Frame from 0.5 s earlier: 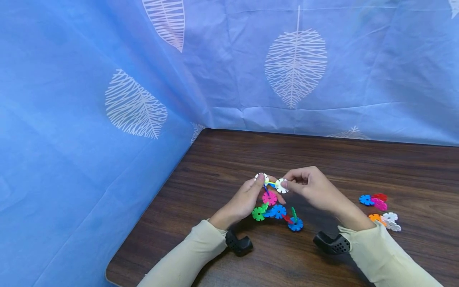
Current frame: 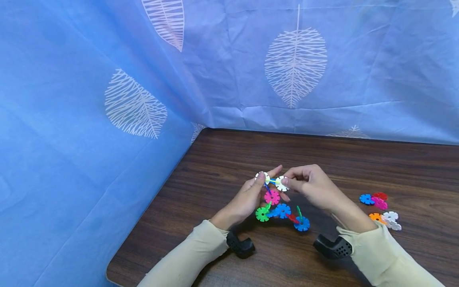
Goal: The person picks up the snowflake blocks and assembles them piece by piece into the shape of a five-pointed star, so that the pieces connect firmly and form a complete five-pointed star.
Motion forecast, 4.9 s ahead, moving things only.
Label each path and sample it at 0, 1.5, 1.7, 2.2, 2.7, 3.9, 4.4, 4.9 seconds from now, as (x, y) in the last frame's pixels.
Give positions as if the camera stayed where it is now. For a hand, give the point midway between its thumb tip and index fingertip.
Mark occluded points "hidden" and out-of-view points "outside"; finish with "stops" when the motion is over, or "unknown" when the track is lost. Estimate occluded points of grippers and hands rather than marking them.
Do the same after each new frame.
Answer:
blue, pink and red snowflake piece: (374, 200) (374, 200) (374, 200) (374, 200) (377, 200) (289, 172) (286, 173) (284, 174)
left hand: (279, 169) (285, 198) stops
right hand: (286, 183) (286, 186) (306, 175) (374, 182) (391, 194) (303, 180) (298, 183) (295, 185)

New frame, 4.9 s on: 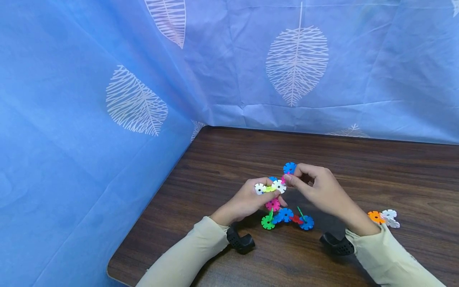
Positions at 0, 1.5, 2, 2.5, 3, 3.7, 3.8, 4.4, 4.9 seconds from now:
white snowflake disc: (279, 187) (280, 185) (277, 184) (273, 190) (267, 194) (262, 189) stops
blue, pink and red snowflake piece: (288, 172) (292, 171) (290, 169) (283, 175) (276, 178) (265, 172) stops
blue snowflake disc: (273, 179) (273, 179) (273, 179) (273, 179) (273, 179) (273, 179) (275, 179) (276, 176) (288, 179)
left hand: (285, 194) (287, 192) (285, 184) (283, 187) (283, 183) (276, 177) stops
right hand: (296, 183) (296, 184) (294, 185) (290, 186) (287, 186) (275, 181) (277, 181) (283, 182) (294, 179)

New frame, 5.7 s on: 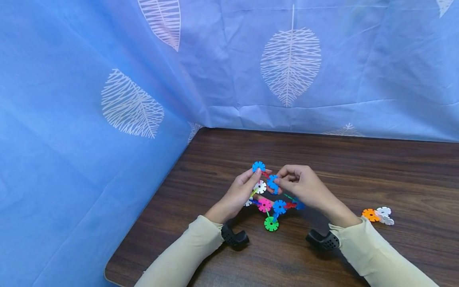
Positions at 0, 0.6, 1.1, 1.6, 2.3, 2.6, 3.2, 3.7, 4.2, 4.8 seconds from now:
white snowflake disc: (260, 187) (262, 189) (264, 197) (261, 197) (262, 197) (263, 197) stops
blue, pink and red snowflake piece: (260, 170) (261, 171) (256, 178) (255, 177) (255, 178) (256, 178) (252, 176) stops
orange and white snowflake piece: (378, 215) (378, 215) (378, 215) (378, 215) (368, 211) (332, 185) (284, 164) (281, 163) (282, 166) (284, 169)
left hand: (271, 170) (275, 172) (279, 184) (277, 184) (279, 186) (278, 186) (276, 180) stops
right hand: (280, 182) (282, 180) (281, 182) (332, 170) (383, 206) (349, 187) (296, 174) (292, 175) stops

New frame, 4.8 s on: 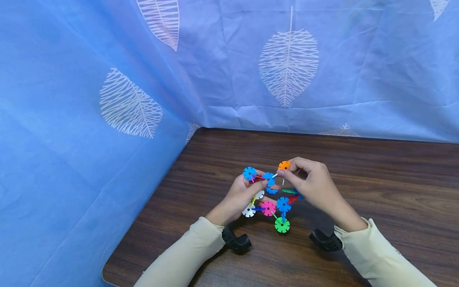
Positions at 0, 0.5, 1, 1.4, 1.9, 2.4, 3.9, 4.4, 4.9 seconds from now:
multicolored snowflake block star assembly: (270, 207) (270, 208) (269, 208) (266, 202) (265, 194) (279, 196) (277, 197) (269, 190) (270, 191)
white snowflake disc: (260, 194) (259, 194) (259, 195) (255, 190) (251, 183) (264, 196) (266, 203) (259, 196) (261, 200)
blue, pink and red snowflake piece: (251, 175) (251, 175) (251, 176) (246, 172) (242, 169) (249, 189) (248, 201) (241, 196) (243, 202)
orange and white snowflake piece: (283, 169) (286, 171) (283, 172) (277, 167) (272, 161) (270, 163) (256, 170) (245, 164) (244, 167)
blue snowflake disc: (268, 179) (269, 179) (268, 180) (263, 175) (259, 170) (265, 179) (258, 187) (250, 181) (250, 185)
left hand: (273, 179) (274, 180) (275, 178) (270, 174) (259, 165) (271, 173) (271, 174) (264, 165) (266, 169)
right hand: (289, 176) (290, 178) (288, 180) (287, 173) (289, 170) (290, 166) (292, 161) unknown

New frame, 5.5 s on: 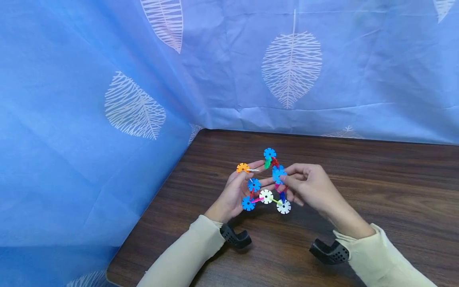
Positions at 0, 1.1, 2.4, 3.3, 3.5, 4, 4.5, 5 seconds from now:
multicolored snowflake block star assembly: (268, 191) (267, 192) (269, 192) (272, 193) (271, 193) (273, 194) (278, 190) (280, 195)
white snowflake disc: (266, 196) (273, 200) (275, 199) hidden hidden hidden (277, 200) (277, 205)
blue, pink and red snowflake piece: (250, 203) (256, 205) (259, 205) (262, 206) (262, 206) (265, 208) (260, 208) (260, 211)
orange and white snowflake piece: (245, 169) (247, 172) (247, 173) (249, 174) (249, 174) (252, 177) (249, 175) (253, 177)
blue snowflake disc: (254, 185) (258, 187) (260, 187) (263, 189) (262, 189) (265, 191) stops
blue snowflake disc: (279, 175) (269, 174) (270, 172) (272, 172) (270, 174) (271, 176) (269, 176) (273, 180)
left hand: (266, 167) (268, 170) (268, 163) (270, 164) (271, 164) (276, 167) (272, 165) (276, 169)
right hand: (287, 175) (275, 176) (276, 174) (277, 177) (276, 179) (276, 180) (293, 171) (290, 169)

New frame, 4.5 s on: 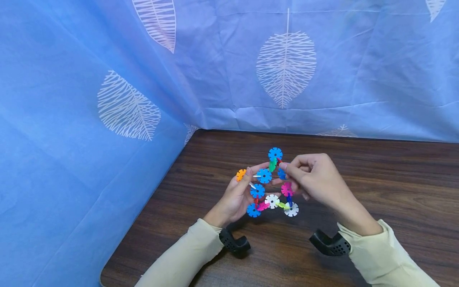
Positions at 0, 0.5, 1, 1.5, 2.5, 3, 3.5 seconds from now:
white snowflake disc: (272, 201) (272, 206) (271, 210) (270, 206) (264, 205) (264, 207) hidden
left hand: (267, 166) (271, 169) (278, 179) (274, 180) stops

